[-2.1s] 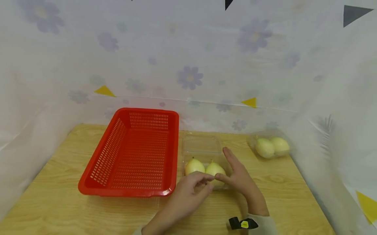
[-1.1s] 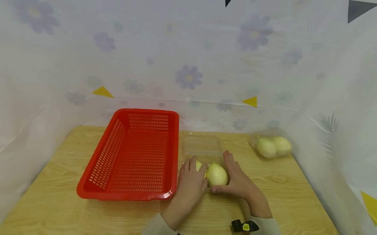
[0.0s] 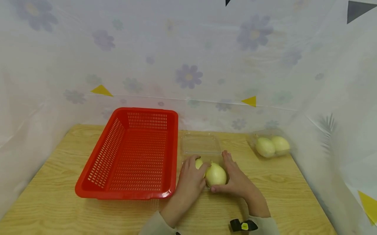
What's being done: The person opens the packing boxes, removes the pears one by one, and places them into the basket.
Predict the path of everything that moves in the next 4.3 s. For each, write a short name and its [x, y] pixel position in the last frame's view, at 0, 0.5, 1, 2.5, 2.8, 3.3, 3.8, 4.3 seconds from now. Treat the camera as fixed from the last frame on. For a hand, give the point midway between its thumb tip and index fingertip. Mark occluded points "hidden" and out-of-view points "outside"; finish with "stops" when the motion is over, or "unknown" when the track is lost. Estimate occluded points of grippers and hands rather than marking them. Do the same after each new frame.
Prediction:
yellow pear: [197, 170] [197, 170] [197, 169] [196, 168] [189, 167] [168, 161] [159, 164] [158, 170]
left hand: [209, 171] [207, 172] [209, 168] [211, 174] [203, 171] [181, 164] [171, 168] [169, 173]

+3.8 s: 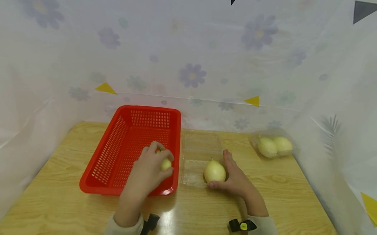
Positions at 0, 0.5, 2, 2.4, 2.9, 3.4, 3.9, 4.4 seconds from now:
yellow pear: [161, 162] [161, 167] [158, 174] stops
left hand: [173, 166] [171, 171] [172, 172] [191, 161] [217, 175] [223, 170] [224, 171] [218, 168]

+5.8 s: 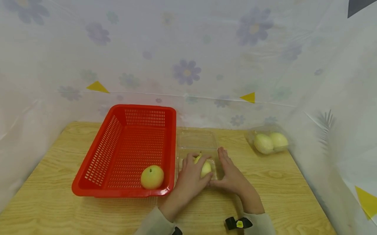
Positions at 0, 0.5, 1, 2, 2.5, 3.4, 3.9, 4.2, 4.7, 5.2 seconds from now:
yellow pear: [201, 167] [206, 166] [202, 163] [182, 156] [172, 154] [153, 152] [143, 152] [142, 153] [136, 158] [131, 162]
left hand: [214, 166] [216, 167] [214, 165] [194, 158] [185, 156] [165, 152] [155, 152] [152, 153] [147, 155] [140, 157]

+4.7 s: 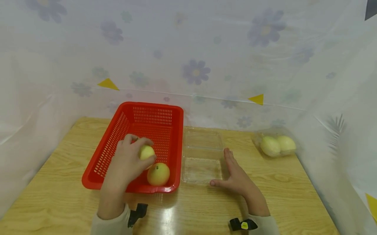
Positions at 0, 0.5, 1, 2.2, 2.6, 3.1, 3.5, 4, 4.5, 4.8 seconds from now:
yellow pear: [144, 155] [139, 158] [137, 162] [137, 172] stops
left hand: [154, 152] [148, 154] [148, 158] [148, 167] [149, 166] [146, 172] [145, 172] [146, 171] [147, 169] [150, 166]

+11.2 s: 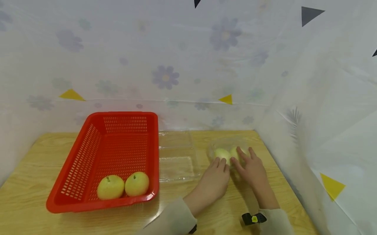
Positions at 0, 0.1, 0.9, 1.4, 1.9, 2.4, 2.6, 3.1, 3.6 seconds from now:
closed clear plastic box with two pears: [229, 153] [228, 154] [225, 161] [222, 162] [220, 163] stops
left hand: [229, 175] [228, 176] [224, 183] [220, 182] [219, 172] [220, 167] [219, 166] [224, 171] [231, 185]
right hand: [238, 153] [237, 154] [233, 160] [231, 161] [231, 160] [231, 161] [229, 163] [229, 165] [231, 166]

